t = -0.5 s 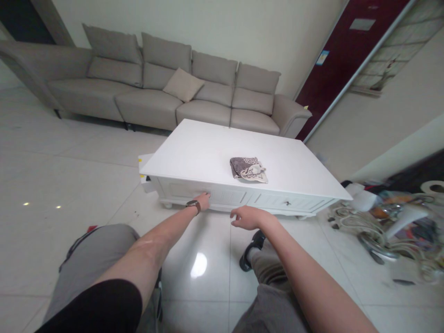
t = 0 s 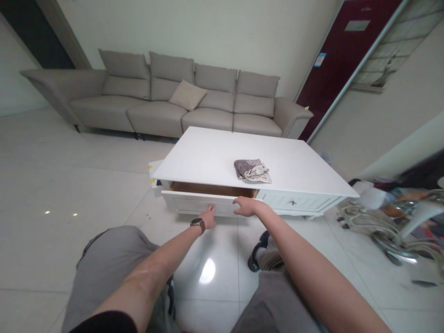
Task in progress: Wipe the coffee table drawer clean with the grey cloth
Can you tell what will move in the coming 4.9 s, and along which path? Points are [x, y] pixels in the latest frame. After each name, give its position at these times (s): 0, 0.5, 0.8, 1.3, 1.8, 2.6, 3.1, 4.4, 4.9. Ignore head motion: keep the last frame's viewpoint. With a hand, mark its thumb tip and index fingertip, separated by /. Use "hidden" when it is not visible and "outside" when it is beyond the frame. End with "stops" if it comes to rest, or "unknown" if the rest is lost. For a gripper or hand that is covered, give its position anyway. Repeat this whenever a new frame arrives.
grey patterned cloth: [252, 171] [252, 171] [252, 171] [252, 171] [252, 171] [238, 178] [213, 209] [189, 201] [202, 212]
white drawer with wooden interior: [210, 200] [209, 206] [210, 210] [210, 216] [211, 220] stops
left hand: [213, 225]/[216, 210] [209, 245]/[214, 226] [209, 251]/[215, 232] [207, 263]/[214, 246] [225, 187]/[233, 176] [230, 183]/[234, 180] [215, 191]/[221, 185] [189, 195]/[192, 193] [199, 229]/[209, 205]
right hand: [235, 213]/[232, 203] [230, 223]/[230, 219] [230, 225]/[228, 218] [230, 233]/[227, 229] [242, 218]/[241, 216] [242, 198]/[240, 190] [219, 203]/[218, 189] [253, 211]/[252, 203] [250, 214]/[251, 212]

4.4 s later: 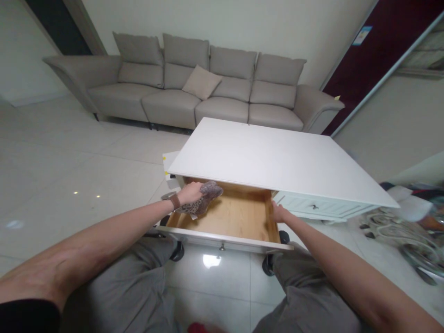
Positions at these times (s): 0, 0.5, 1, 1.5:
grey patterned cloth: [204, 198] [217, 208] [209, 198] [206, 196]
left hand: [206, 193]/[208, 190] [214, 227]/[224, 203] [219, 215]/[217, 196] [217, 211]/[215, 192]
right hand: [271, 214]/[270, 204] [267, 215]/[268, 214] stops

